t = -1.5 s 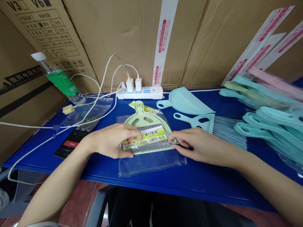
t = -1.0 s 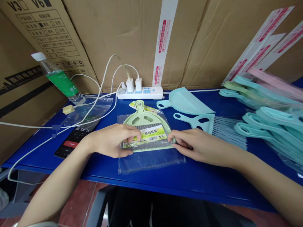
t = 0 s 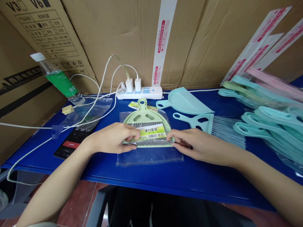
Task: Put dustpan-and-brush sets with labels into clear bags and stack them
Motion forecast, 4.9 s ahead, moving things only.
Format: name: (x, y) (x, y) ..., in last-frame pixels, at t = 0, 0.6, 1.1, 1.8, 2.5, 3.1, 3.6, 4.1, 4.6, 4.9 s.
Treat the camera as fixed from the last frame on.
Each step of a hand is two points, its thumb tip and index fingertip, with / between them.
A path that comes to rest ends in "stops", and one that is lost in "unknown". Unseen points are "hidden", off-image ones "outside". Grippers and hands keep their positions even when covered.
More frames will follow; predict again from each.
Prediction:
left hand: (135, 146)/(132, 145) (135, 146)/(130, 149) (132, 143)/(130, 149) (129, 144)/(128, 148) (130, 143)/(129, 147) (129, 146)/(128, 148) (133, 148)/(129, 147) stops

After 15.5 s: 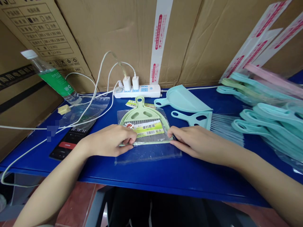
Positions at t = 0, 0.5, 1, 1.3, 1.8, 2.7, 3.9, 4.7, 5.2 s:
left hand: (130, 146)/(127, 149) (130, 146)/(127, 149) (131, 146)/(129, 149) (130, 146)/(130, 148) (137, 156)/(130, 149) (134, 139)/(136, 143) (128, 131)/(139, 136) (138, 137)/(152, 136) (132, 133)/(144, 135)
right hand: (170, 140)/(173, 142) (170, 137)/(177, 144) (182, 140)/(174, 144) (173, 147)/(174, 144) (172, 137)/(174, 146) (176, 143)/(184, 151) (176, 137)/(170, 134) (168, 136)/(159, 137) (171, 136)/(161, 138)

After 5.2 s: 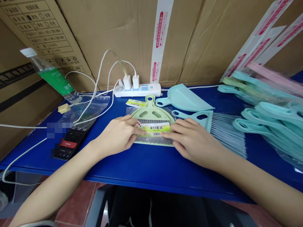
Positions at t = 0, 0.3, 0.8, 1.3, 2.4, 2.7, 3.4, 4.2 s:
left hand: (132, 132)/(144, 134) (126, 128)/(136, 133) (118, 128)/(126, 133) (136, 132)/(138, 134) (138, 137)/(149, 133) (139, 136)/(150, 133) (124, 130)/(133, 133) (120, 129)/(127, 132)
right hand: (171, 135)/(161, 137) (178, 131)/(168, 137) (182, 131)/(175, 138) (175, 131)/(168, 138) (162, 138)/(155, 135) (160, 138)/(156, 136) (169, 133)/(166, 138) (173, 130)/(176, 135)

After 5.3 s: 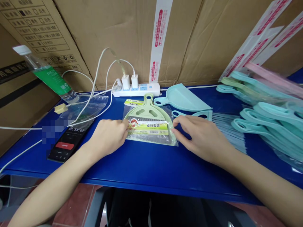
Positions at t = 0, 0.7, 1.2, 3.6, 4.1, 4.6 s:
green dustpan-and-brush set with label in clear bag: (149, 124) (148, 123) (148, 124) hidden outside outside
left hand: (123, 128)/(121, 131) (137, 138)/(149, 133) (126, 129)/(132, 131) (143, 154)/(142, 160) (142, 151)/(141, 158) (141, 146)/(139, 153)
right hand: (173, 127)/(173, 130) (160, 141)/(155, 135) (167, 135)/(163, 136) unknown

